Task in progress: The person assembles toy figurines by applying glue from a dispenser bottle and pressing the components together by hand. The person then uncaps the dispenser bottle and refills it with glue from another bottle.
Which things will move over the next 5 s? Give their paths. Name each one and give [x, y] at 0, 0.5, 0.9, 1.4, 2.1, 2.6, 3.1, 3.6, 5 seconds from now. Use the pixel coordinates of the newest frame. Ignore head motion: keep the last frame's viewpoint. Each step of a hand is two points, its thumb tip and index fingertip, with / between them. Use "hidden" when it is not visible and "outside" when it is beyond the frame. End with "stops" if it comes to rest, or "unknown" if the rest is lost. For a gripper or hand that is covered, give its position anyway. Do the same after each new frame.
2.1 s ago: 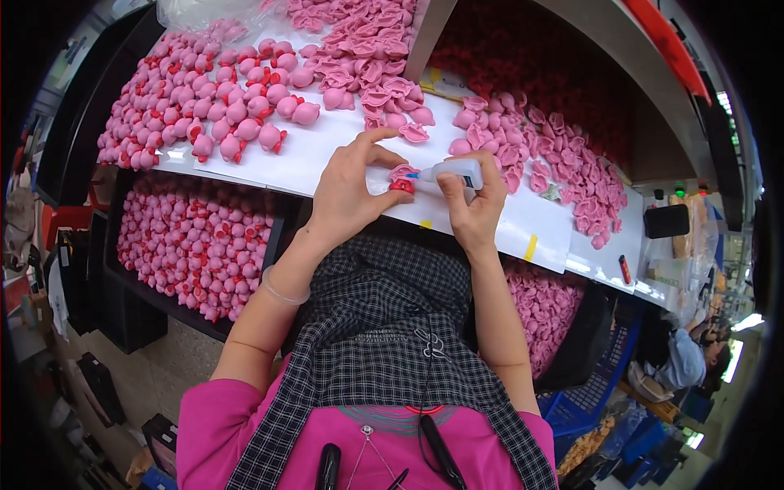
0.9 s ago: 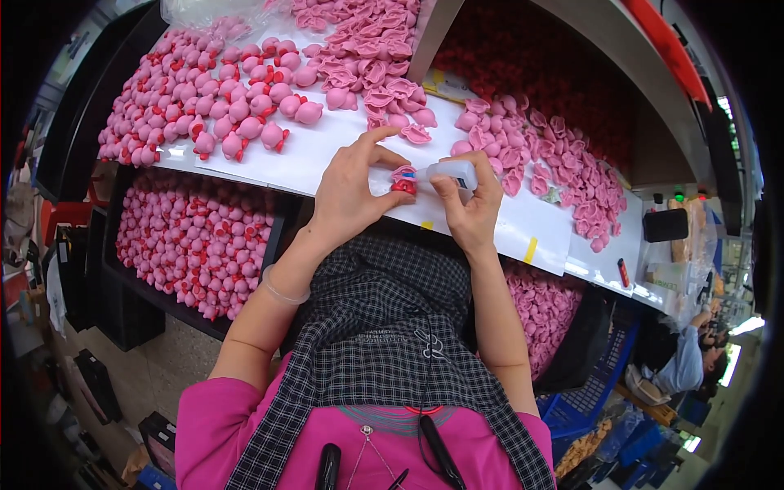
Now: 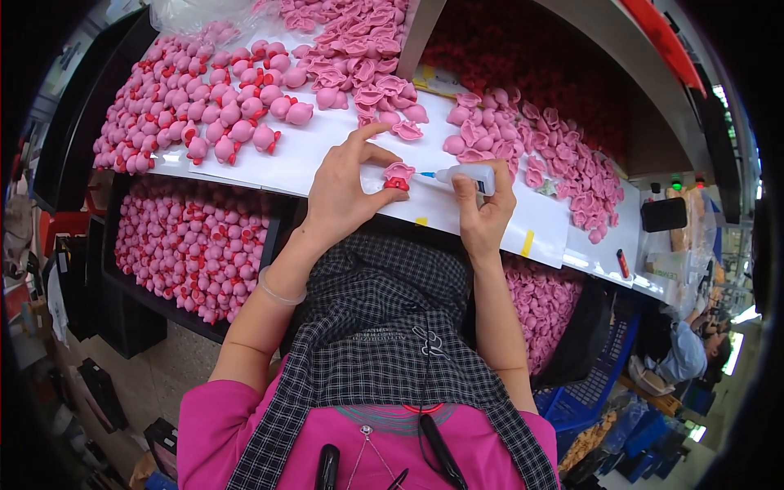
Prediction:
glue bottle with blue nozzle: [467, 178] [453, 170] [471, 174] [460, 140] [429, 172] [461, 191] [474, 220] [466, 220] [469, 107]
pink toy figurine with red base: [397, 176] [396, 176] [398, 177] [398, 177] [392, 177] [421, 184] [423, 217] [413, 214] [335, 151]
pink half shell: [454, 145] [454, 145] [454, 145] [454, 145] [396, 172] hidden hidden hidden hidden
left hand: [402, 195]/[386, 126] [403, 195]/[386, 127] [402, 194]/[386, 127] [402, 194]/[386, 128] [402, 189]/[390, 130] [401, 200]/[397, 182] [398, 226]/[392, 219] [412, 230]/[412, 199] [340, 155]/[336, 134]
right hand: [451, 175]/[464, 174] [437, 168]/[452, 166] [453, 170]/[467, 171] [457, 152]/[465, 134] [404, 184]/[411, 158] [416, 208]/[430, 171] [436, 229]/[436, 204] [413, 226]/[437, 200] [456, 114]/[458, 98]

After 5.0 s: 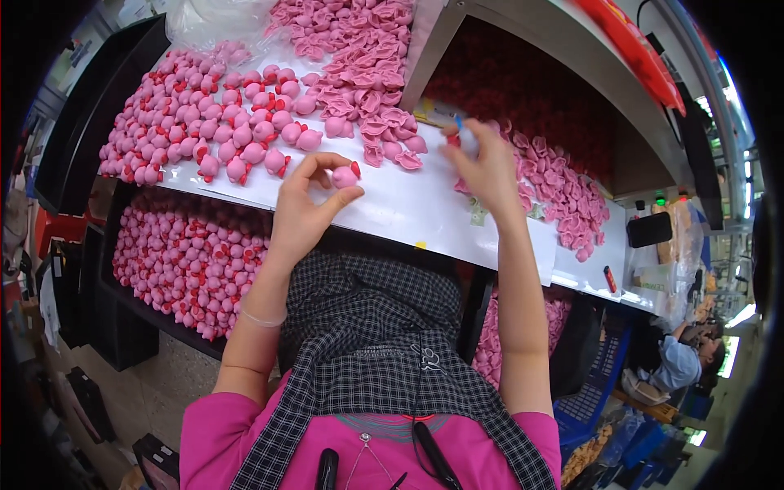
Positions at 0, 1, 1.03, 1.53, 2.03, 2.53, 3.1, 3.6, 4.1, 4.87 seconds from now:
glue bottle with blue nozzle: [466, 138] [454, 201] [454, 202] [443, 208] [448, 188] [454, 202] [447, 203] [447, 200] [463, 204] [468, 209]
pink toy figurine with red base: [345, 176] [315, 177] stops
red plastic toy base: [453, 141] [421, 194] [420, 194] [418, 196] [405, 212] stops
left hand: [349, 181]/[346, 161] [392, 194]/[403, 193] [391, 193]/[402, 194] [393, 185]/[404, 181] [396, 212]/[395, 176] [407, 217]/[395, 161] [409, 218]/[395, 161] unknown
right hand: [454, 144]/[456, 129] [413, 207]/[425, 188] [412, 207]/[424, 187] [405, 205]/[421, 186] [432, 205]/[442, 176] [441, 196]/[447, 196] [432, 199]/[441, 197] [427, 197]/[440, 194] [446, 199]/[457, 198] [451, 204]/[461, 205]

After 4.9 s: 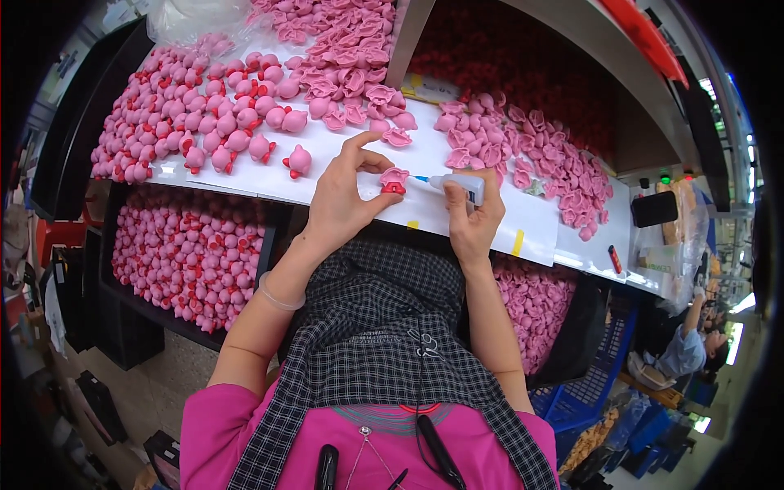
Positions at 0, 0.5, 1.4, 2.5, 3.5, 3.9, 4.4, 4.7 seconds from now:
glue bottle with blue nozzle: [461, 186] [487, 183] [505, 202] [426, 186] [465, 209] [477, 208] [457, 222] [460, 222]
pink toy figurine body: [394, 177] [394, 176] [394, 178] [392, 183] [414, 205] [424, 204] [406, 208] [410, 209]
red plastic toy base: [392, 188] [393, 187] [394, 189] [389, 190] hidden hidden [420, 209] [426, 208]
pink half shell: hidden hidden [462, 188] [394, 179] hidden hidden hidden hidden
right hand: [442, 182]/[454, 182] [467, 181]/[480, 169] [480, 205]/[491, 193] [401, 186]/[407, 172] [425, 212]/[430, 199] [429, 216]/[448, 194] [410, 223]/[434, 192] [414, 216]/[443, 195]

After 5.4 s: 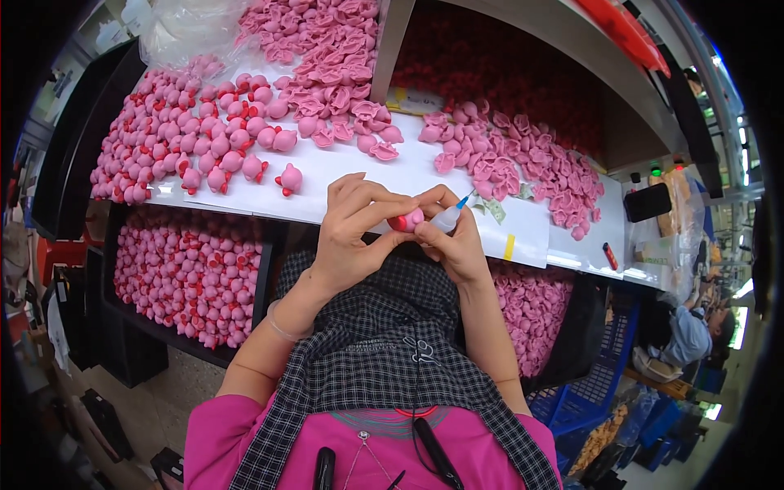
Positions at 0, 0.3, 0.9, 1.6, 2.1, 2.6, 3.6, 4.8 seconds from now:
glue bottle with blue nozzle: [446, 218] [440, 222] [437, 220] [430, 80] [456, 146] [437, 180] [435, 197] [453, 173]
pink toy figurine body: [409, 218] [406, 218] [403, 212] [327, 166] hidden hidden [280, 150] [280, 150]
red plastic toy base: [398, 223] [396, 222] [394, 215] [318, 169] hidden hidden hidden hidden
pink toy figurine body: hidden hidden hidden hidden hidden hidden [380, 203] [393, 184]
red plastic toy base: hidden hidden hidden hidden [427, 138] [408, 168] [394, 199] [395, 194]
left hand: [408, 234]/[412, 205] [405, 232]/[409, 206] [403, 223]/[406, 198] [334, 177]/[324, 156] [315, 141]/[309, 117] [324, 132]/[324, 115] [383, 206]/[379, 201] [401, 204]/[386, 152]
right hand: [415, 224]/[417, 204] [415, 220]/[414, 211] [410, 211]/[410, 202] [420, 89]/[432, 79] [427, 143]/[430, 129] [400, 176]/[405, 162] [399, 210]/[396, 191] [437, 169]/[452, 169]

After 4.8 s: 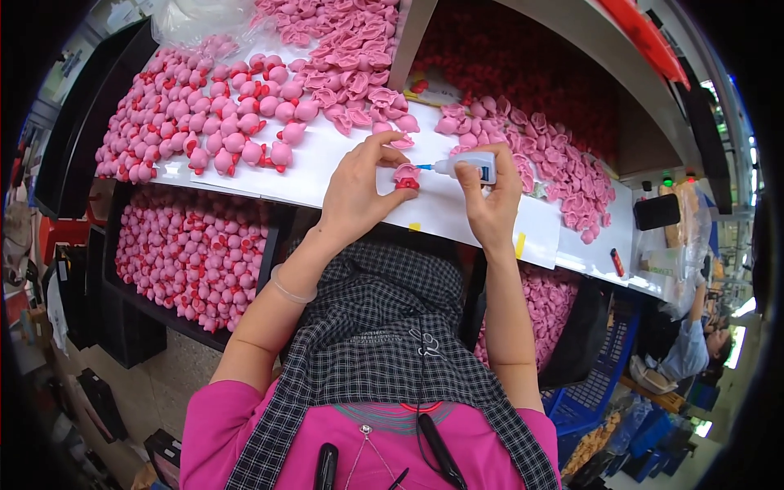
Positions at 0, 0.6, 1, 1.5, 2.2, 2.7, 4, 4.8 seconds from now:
glue bottle with blue nozzle: [468, 167] [448, 170] [443, 170] [439, 167] [467, 172] [475, 177] [463, 181] [471, 193]
pink toy figurine body: [405, 174] [406, 174] [405, 173] [404, 173] [405, 174] [407, 173] [408, 175] [423, 184]
red plastic toy base: [407, 184] [406, 185] [405, 184] [404, 184] [405, 183] [405, 184] [407, 184] [443, 187]
pink half shell: hidden hidden hidden hidden [459, 154] [459, 154] [429, 167] hidden
right hand: [453, 162]/[467, 162] [427, 172]/[447, 166] [421, 174]/[442, 166] [417, 170]/[438, 161] [451, 167]/[466, 168] [457, 173]/[474, 176] [433, 178]/[443, 160] [427, 194]/[432, 175]

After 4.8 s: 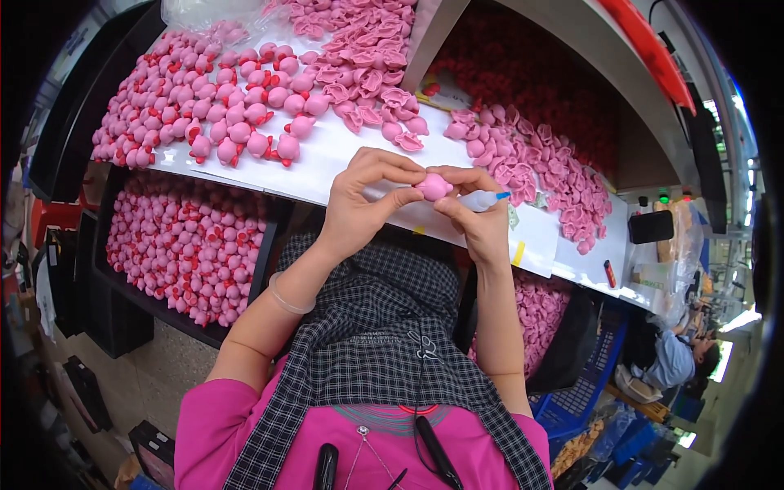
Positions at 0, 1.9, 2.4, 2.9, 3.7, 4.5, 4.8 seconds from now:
glue bottle with blue nozzle: [479, 200] [464, 212] [465, 212] [445, 200] [464, 183] [470, 187] [467, 191]
pink toy figurine body: [432, 187] [431, 195] [430, 201] [409, 185] hidden [320, 129] [320, 129]
red plastic toy base: [452, 191] [416, 196] [417, 203] [395, 189] hidden [326, 138] [326, 138]
red plastic toy base: hidden hidden hidden hidden [433, 197] [424, 169] [423, 165]
left hand: [416, 198]/[414, 174] [417, 209]/[429, 185] [416, 214]/[429, 195] [403, 199]/[408, 178] [354, 136]/[365, 120] [405, 173]/[412, 168] [402, 166]/[405, 163]
right hand: [436, 198]/[441, 179] [423, 210]/[439, 179] [428, 207]/[430, 189] [412, 190]/[414, 174] [436, 194]/[434, 187] [436, 169]/[434, 160] [430, 177]/[430, 160]

